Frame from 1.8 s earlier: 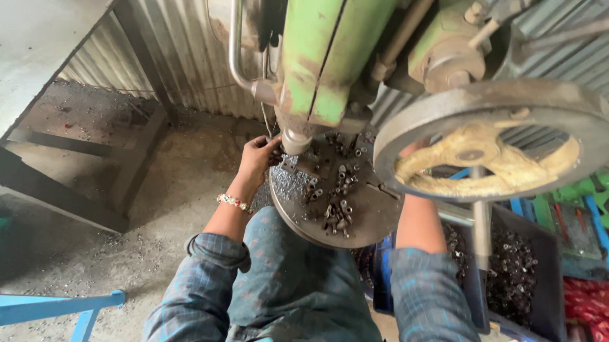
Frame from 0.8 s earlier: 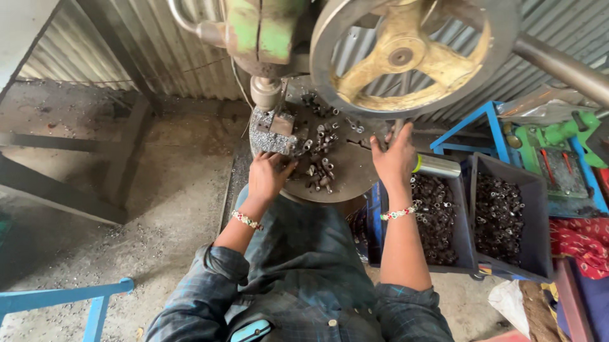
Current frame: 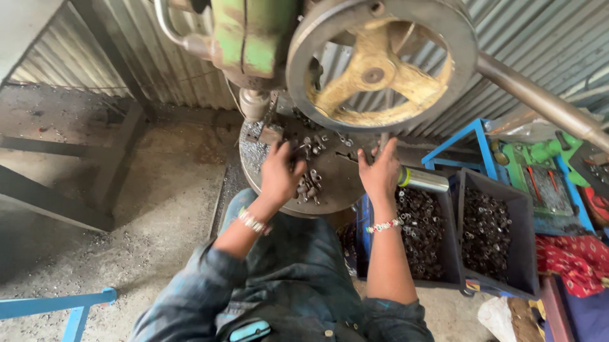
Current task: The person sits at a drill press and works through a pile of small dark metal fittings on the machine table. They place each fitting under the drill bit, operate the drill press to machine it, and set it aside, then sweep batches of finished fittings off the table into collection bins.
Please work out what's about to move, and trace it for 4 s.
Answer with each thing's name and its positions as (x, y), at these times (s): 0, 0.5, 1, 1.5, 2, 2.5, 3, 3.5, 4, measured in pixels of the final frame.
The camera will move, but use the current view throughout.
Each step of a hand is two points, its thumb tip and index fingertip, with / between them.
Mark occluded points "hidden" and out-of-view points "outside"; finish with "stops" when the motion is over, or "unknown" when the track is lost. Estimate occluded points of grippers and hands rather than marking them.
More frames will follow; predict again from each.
steel spoked feed lever: (483, 65) (462, 46) (471, 79) (440, 127) (462, 43) (474, 70) (432, 142) (404, 105) (398, 99)
small dark metal fitting: (294, 154) (233, 131) (244, 125) (245, 126) (235, 127) (244, 131) (247, 126) (249, 128) (244, 125)
left hand: (297, 165)/(291, 150) (231, 125)/(234, 125) (245, 116)/(248, 119) (244, 119)/(246, 120) (236, 113)/(236, 122) (246, 116)/(244, 124) (246, 114)/(246, 120) (241, 106)/(245, 113) (226, 109)/(228, 111)
right hand: (360, 152)/(383, 144) (362, 150)/(387, 139) (359, 136)/(383, 130) (367, 90)/(390, 80) (361, 154)/(387, 146) (363, 146)/(377, 141) (368, 86)/(386, 78) (375, 171)/(394, 169) (369, 159)/(389, 160)

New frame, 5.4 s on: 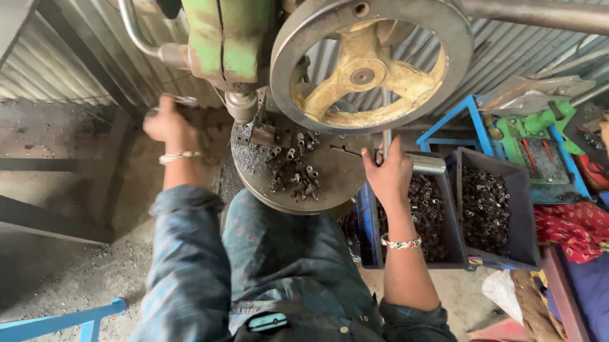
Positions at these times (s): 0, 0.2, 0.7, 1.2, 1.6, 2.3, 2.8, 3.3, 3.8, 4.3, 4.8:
steel spoked feed lever: (471, 8) (475, 13) (463, 13) (480, 5) (507, 12) (445, 71) (436, 67) (451, 30) (462, 144) (445, 62) (483, 50)
small dark metal fitting: (179, 102) (202, 135) hidden hidden hidden hidden hidden hidden hidden hidden hidden
small dark metal fitting: hidden hidden hidden (293, 147) (223, 138) (230, 125) (231, 124) (223, 127) (236, 128) (216, 118) (289, 163)
left hand: (171, 88)/(170, 100) (202, 123)/(197, 144) (305, 145)/(299, 138) (291, 149)/(285, 137) (218, 129)/(227, 129) (236, 119)/(236, 120) (222, 120)/(225, 116) (224, 114)/(225, 122) (234, 116)/(233, 123) (207, 105)/(209, 113) (298, 176)/(296, 169)
right hand: (363, 150)/(384, 147) (364, 150)/(383, 145) (361, 146)/(381, 145) (362, 145)/(382, 144) (364, 144)/(384, 143) (352, 108)/(369, 94) (351, 103)/(366, 82) (354, 138)/(381, 123) (351, 97)/(374, 83) (350, 111)/(378, 96) (355, 139)/(382, 125)

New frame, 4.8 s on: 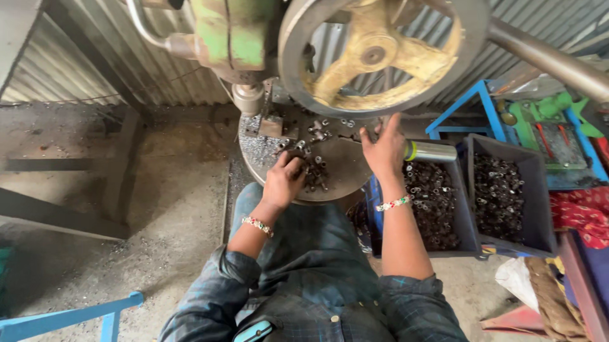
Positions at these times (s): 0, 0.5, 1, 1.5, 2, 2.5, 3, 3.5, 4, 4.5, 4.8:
steel spoked feed lever: (495, 30) (478, 27) (460, 9) (466, 8) (475, 16) (451, 102) (472, 15) (466, 5) (476, 127) (469, 39) (520, 17)
small dark metal fitting: hidden hidden (238, 156) (228, 118) (233, 119) (235, 114) (214, 112) (234, 119) (243, 124) (211, 107) (246, 146)
left hand: (306, 168)/(304, 161) (321, 135)/(315, 127) (234, 151)/(231, 150) (226, 117)/(227, 111) (233, 118)/(232, 115) (241, 116)/(237, 106) (215, 110)/(217, 111) (230, 106)/(233, 113) (244, 109)/(241, 119) (199, 99)/(202, 107) (250, 146)/(244, 144)
right hand: (362, 129)/(390, 114) (360, 130)/(385, 116) (364, 128)/(390, 111) (365, 127)/(388, 110) (366, 128)/(386, 121) (361, 71)/(384, 53) (364, 129)/(389, 111) (364, 131)/(390, 116) (357, 89)/(379, 77) (360, 109)/(383, 99) (368, 133)/(392, 121)

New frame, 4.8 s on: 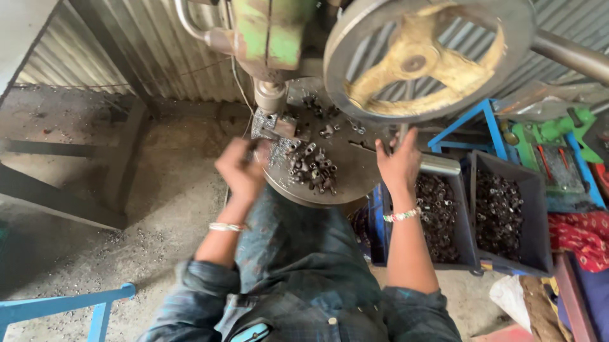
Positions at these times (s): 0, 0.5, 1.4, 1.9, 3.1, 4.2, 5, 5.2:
steel spoked feed lever: (538, 42) (506, 32) (497, 30) (500, 39) (479, 23) (489, 27) (497, 24) (500, 25)
small dark metal fitting: hidden hidden (239, 124) (251, 116) (242, 116) (187, 108) hidden hidden
left hand: (264, 145)/(258, 143) (344, 129)/(340, 121) (242, 126)/(237, 119) (253, 113)/(257, 111) (245, 106)/(243, 115) (185, 95)/(188, 104) (366, 125)/(373, 113) (363, 125)/(365, 116)
right hand: (378, 142)/(403, 132) (375, 141)/(403, 127) (378, 139)/(401, 129) (377, 139)/(397, 134) (375, 142)/(403, 131) (382, 139)/(403, 136) (375, 129)/(394, 118) (374, 130)/(392, 126)

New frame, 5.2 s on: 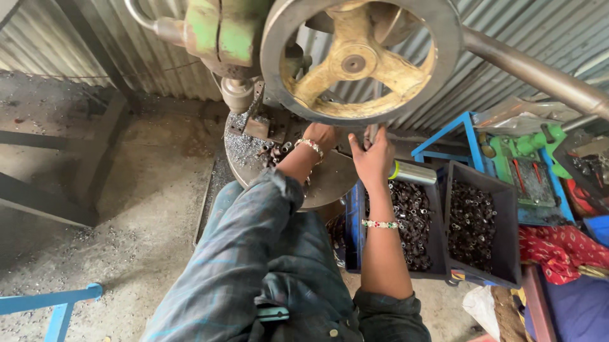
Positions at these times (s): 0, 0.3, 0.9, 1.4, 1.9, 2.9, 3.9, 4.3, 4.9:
steel spoked feed lever: (471, 40) (494, 48) (467, 33) (457, 148) (455, 68) (448, 151) (491, 62) (495, 64) (463, 55)
small dark metal fitting: hidden (273, 143) (226, 118) (230, 113) (216, 111) (233, 120) (230, 115) (171, 90) hidden
left hand: (341, 131)/(344, 122) (287, 147)/(280, 135) (230, 121)/(226, 112) (232, 110)/(233, 111) (215, 105)/(217, 106) (236, 103)/(240, 113) (233, 94)/(240, 104) (155, 79)/(171, 89) (299, 144)/(295, 140)
right hand: (350, 136)/(368, 133) (352, 135)/(370, 130) (358, 133)/(375, 130) (358, 92)/(379, 85) (350, 122)/(372, 114) (355, 93)/(380, 84) (352, 143)/(382, 127) (352, 143)/(385, 124) (347, 141)/(376, 129)

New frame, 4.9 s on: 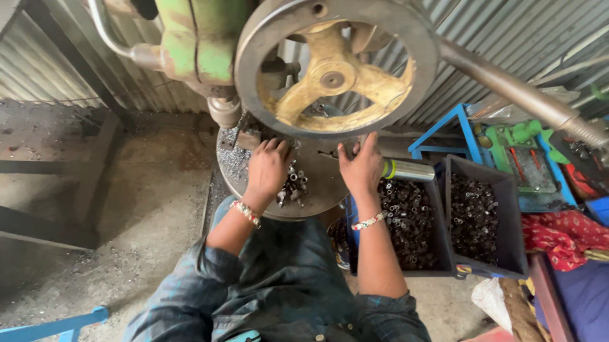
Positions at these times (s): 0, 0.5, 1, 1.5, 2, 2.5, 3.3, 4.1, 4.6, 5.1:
steel spoked feed lever: (449, 51) (451, 53) (439, 33) (461, 37) (476, 48) (418, 127) (443, 37) (456, 58) (427, 120) (436, 39)
small dark metal fitting: hidden hidden (202, 144) (215, 129) (222, 129) (222, 126) (212, 132) (224, 132) (225, 131) (257, 163)
left hand: (292, 152)/(287, 148) (318, 113)/(314, 100) (205, 140)/(205, 134) (211, 123)/(214, 121) (220, 123)/(222, 120) (220, 122)/(223, 122) (212, 123)/(212, 131) (223, 119)/(224, 128) (227, 118)/(230, 124) (263, 164)/(259, 159)
right hand: (340, 146)/(368, 131) (339, 147)/(363, 137) (344, 143)/(371, 128) (348, 144)/(370, 135) (349, 145)/(366, 143) (344, 73)/(365, 63) (342, 146)/(366, 134) (343, 136)/(364, 127) (349, 87)/(374, 76) (343, 146)/(367, 134)

